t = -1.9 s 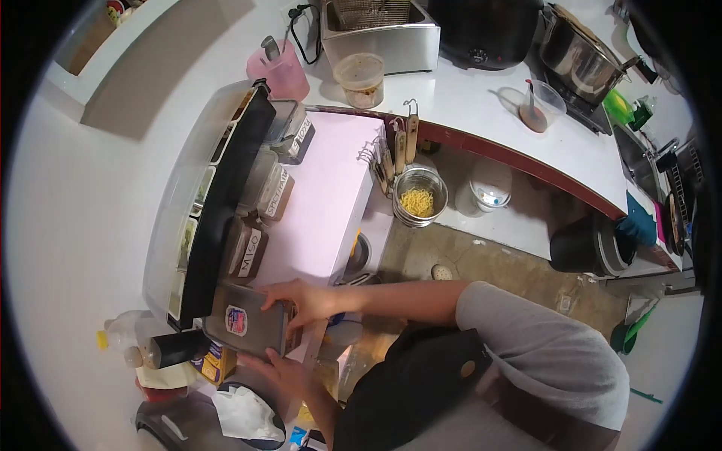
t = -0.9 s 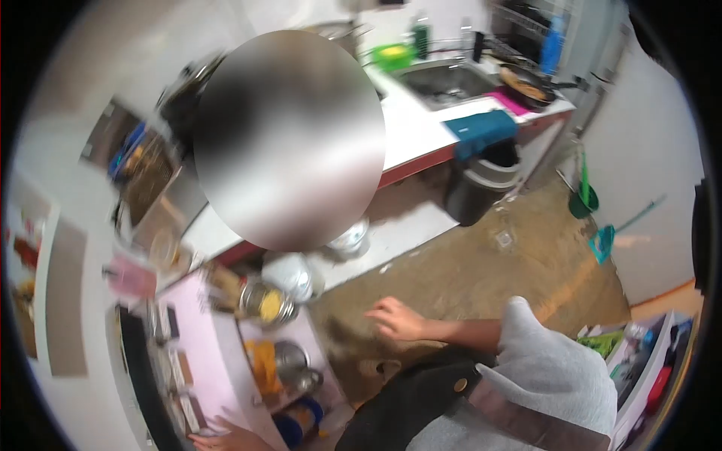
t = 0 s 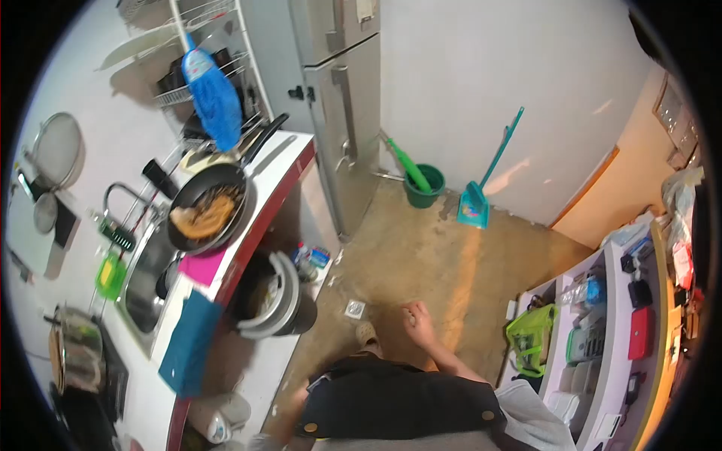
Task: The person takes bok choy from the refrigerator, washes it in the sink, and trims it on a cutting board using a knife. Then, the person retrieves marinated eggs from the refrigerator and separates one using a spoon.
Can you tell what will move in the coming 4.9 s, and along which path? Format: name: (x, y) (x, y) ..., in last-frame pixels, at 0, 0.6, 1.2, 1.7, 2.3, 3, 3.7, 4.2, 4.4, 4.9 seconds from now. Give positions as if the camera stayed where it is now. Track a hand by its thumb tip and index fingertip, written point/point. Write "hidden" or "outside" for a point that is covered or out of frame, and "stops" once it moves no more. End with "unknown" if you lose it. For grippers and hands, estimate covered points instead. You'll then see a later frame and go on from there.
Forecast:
lower refrigerator door: (352, 135) (357, 110) (388, 93) (427, 110) (450, 123) (447, 115) (395, 81) stops
round translucent plastic tub: hidden hidden hidden hidden (404, 186) (407, 173) (387, 129) (327, 115) (309, 120) (295, 115)
head of bok choy: hidden hidden hidden (397, 151) (408, 189) (408, 173) (380, 124) (322, 110) (306, 116) (286, 111)
left hand: (314, 382)/(313, 384) (353, 92)/(340, 93) (426, 114)/(412, 107) (387, 154)/(387, 157) (398, 185)/(395, 187) (401, 174)/(399, 175) (365, 132)/(365, 132) (306, 120)/(302, 122) (289, 129)/(288, 134) (261, 135)/(266, 135)
right hand: (406, 315)/(403, 306) (420, 153)/(417, 148) (415, 94)/(409, 93) (476, 103)/(474, 103) (503, 134)/(502, 134) (506, 131)/(505, 132) (424, 159)/(421, 162) (337, 127)/(324, 102) (314, 134)/(305, 109) (297, 128)/(294, 112)

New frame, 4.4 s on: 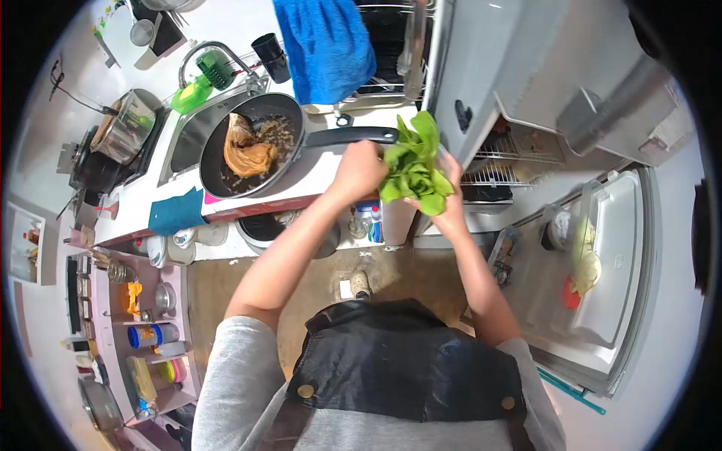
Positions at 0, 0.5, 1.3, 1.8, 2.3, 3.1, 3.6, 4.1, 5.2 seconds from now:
round translucent plastic tub: (423, 175) (415, 146) (395, 141) stops
black frying pan with pork: (253, 145) (254, 148) (245, 157) stops
head of bok choy: (413, 171) (407, 131) (385, 120) (385, 120) (388, 117) (378, 105) (384, 90) (377, 75) (403, 79)
left hand: (383, 159)/(381, 161) (333, 136)/(348, 138) (245, 232)/(258, 237) (181, 233)/(176, 218) (372, 125)/(363, 124) (342, 102)/(342, 101) (393, 130)/(371, 105) (397, 112)/(381, 96) (388, 111)/(376, 98)
right hand: (406, 198)/(444, 151) (405, 164)/(433, 135) (368, 178)/(350, 168) (478, 288)/(462, 296) (411, 140)/(404, 121) (402, 128)/(401, 110) (404, 86)/(398, 72) (388, 105)/(391, 97) (392, 105)/(400, 83)

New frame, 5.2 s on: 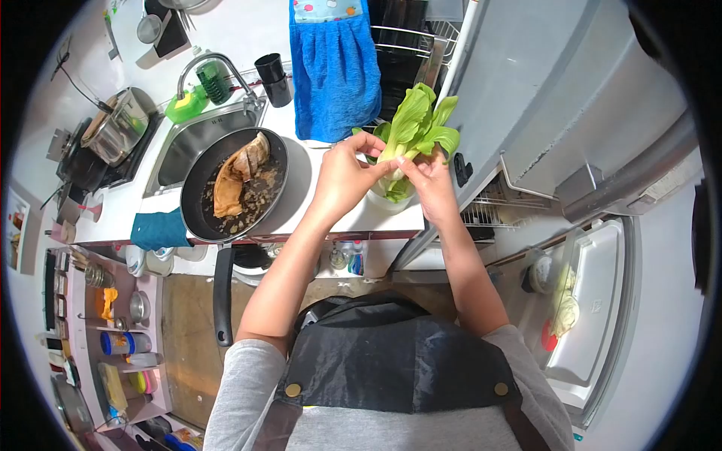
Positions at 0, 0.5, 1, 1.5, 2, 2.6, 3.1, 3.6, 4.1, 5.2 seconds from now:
head of bok choy: (412, 133) (412, 134) (405, 127) (417, 124) (422, 130) (424, 127) (445, 135) (420, 130) (412, 134) (394, 122)
single bok choy leaf: hidden hidden hidden (418, 175) (389, 214) (343, 135) (350, 123) (348, 133) (343, 123) hidden
left hand: (393, 165)/(381, 149) (394, 164)/(383, 145) (392, 172)/(388, 153) (391, 179)/(390, 170) (391, 193)/(390, 182) (370, 180)/(367, 160) (368, 164)/(364, 151) (384, 172)/(386, 153) (372, 163)/(377, 142) (397, 166)/(383, 142)
right hand: (397, 159)/(407, 135) (397, 164)/(403, 147) (399, 155)/(401, 142) (412, 150)/(409, 144) (427, 142)/(416, 133) (418, 150)/(410, 137) (432, 161)/(425, 146) (412, 166)/(410, 147) (410, 163)/(402, 144) (397, 161)/(405, 144)

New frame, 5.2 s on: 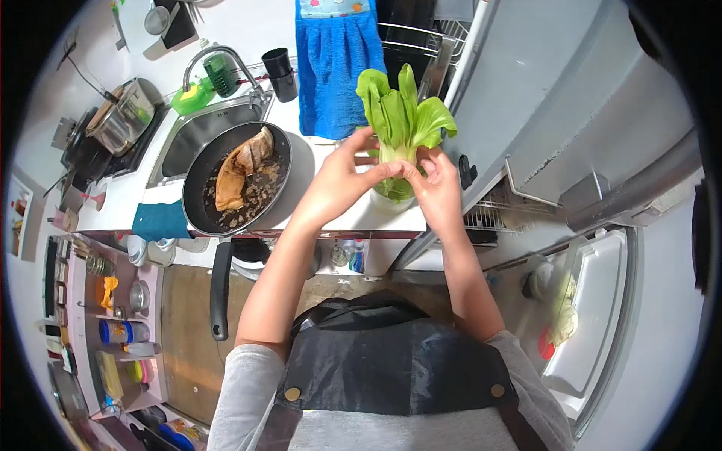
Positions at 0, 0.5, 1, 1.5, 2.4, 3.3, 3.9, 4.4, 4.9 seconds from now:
head of bok choy: (398, 122) (388, 147) (382, 138) (301, 113) (390, 161) (402, 179) stops
head of bok choy: (384, 164) (384, 164) (384, 164) (384, 164) (411, 110) (361, 96) (407, 117) (438, 125) (439, 98)
single bok choy leaf: hidden hidden hidden hidden hidden hidden hidden (369, 199) (321, 186)
left hand: (399, 167)/(386, 141) (389, 172)/(388, 147) (383, 173)/(381, 156) (322, 139)/(326, 130) (374, 179)/(375, 159) (385, 147)/(379, 120) (386, 143)/(379, 124) (387, 169)/(379, 159) (373, 164)/(363, 156)
right hand: (400, 161)/(408, 144) (402, 174)/(410, 147) (402, 171)/(405, 148) (408, 130)/(414, 112) (434, 76)/(436, 74) (393, 146)/(397, 129) (393, 139)/(397, 120) (409, 144)/(411, 117) (417, 125)/(427, 114)

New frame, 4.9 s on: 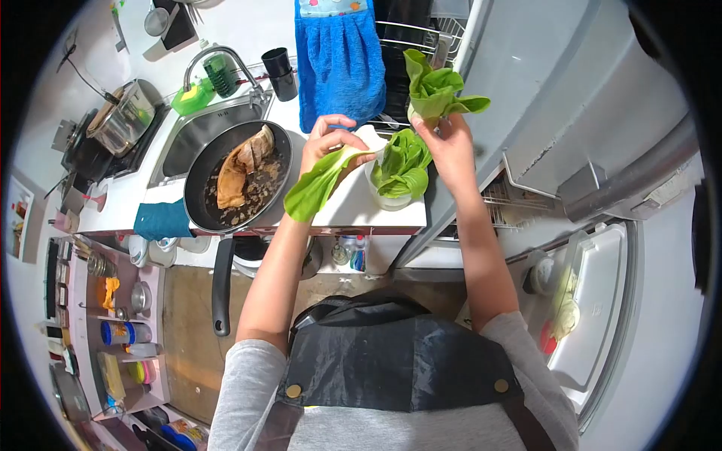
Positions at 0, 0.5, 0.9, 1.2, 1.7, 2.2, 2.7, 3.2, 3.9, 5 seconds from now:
head of bok choy: (435, 92) (444, 102) (435, 96) (417, 100) (408, 119) (383, 121) (361, 128) (389, 102) (395, 107) (343, 82)
single bok choy leaf: (322, 180) (325, 124) (390, 156) hidden hidden hidden hidden hidden hidden hidden
left hand: (373, 159)/(363, 151) (369, 136)/(365, 129) (384, 162)/(385, 143) (390, 131)/(383, 110) (391, 146)/(388, 120) (376, 148)/(380, 118) (361, 141)/(362, 116) (390, 132)/(390, 117) (372, 127)/(380, 113) (372, 115)/(356, 99)
right hand: (415, 120)/(425, 110) (425, 123)/(425, 113) (427, 123)/(427, 111) (413, 133)/(424, 113) (391, 157)/(396, 125) (383, 168)/(383, 131) (377, 161)/(379, 134) (391, 133)/(399, 117) (393, 136)/(394, 119) (415, 119)/(415, 98)

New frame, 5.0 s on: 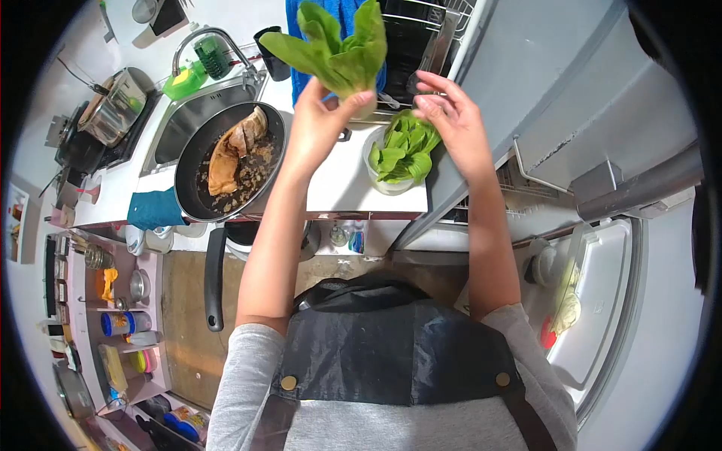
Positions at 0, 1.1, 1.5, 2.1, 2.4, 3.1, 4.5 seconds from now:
lower refrigerator door: (575, 307) (575, 307) (575, 307) (544, 297) (504, 266) (486, 246) (486, 246)
head of bok choy: (403, 151) (390, 166) (387, 179) (387, 179) (387, 179) (378, 173) (368, 92)
head of bok choy: (338, 59) (350, 116) (367, 142) (367, 140) (367, 140) (319, 123) (369, 182)
left hand: (371, 94)/(353, 77) (361, 145)/(351, 132) (365, 167)/(357, 141) (344, 184)/(332, 147) (361, 157)/(349, 126) (310, 120)/(314, 123) (376, 126)/(372, 116)
right hand: (418, 100)/(419, 77) (415, 136)/(416, 130) (575, 268)/(591, 253) (608, 369)/(588, 385) (584, 307)/(573, 292) (389, 152)/(382, 144) (370, 147)/(372, 122)

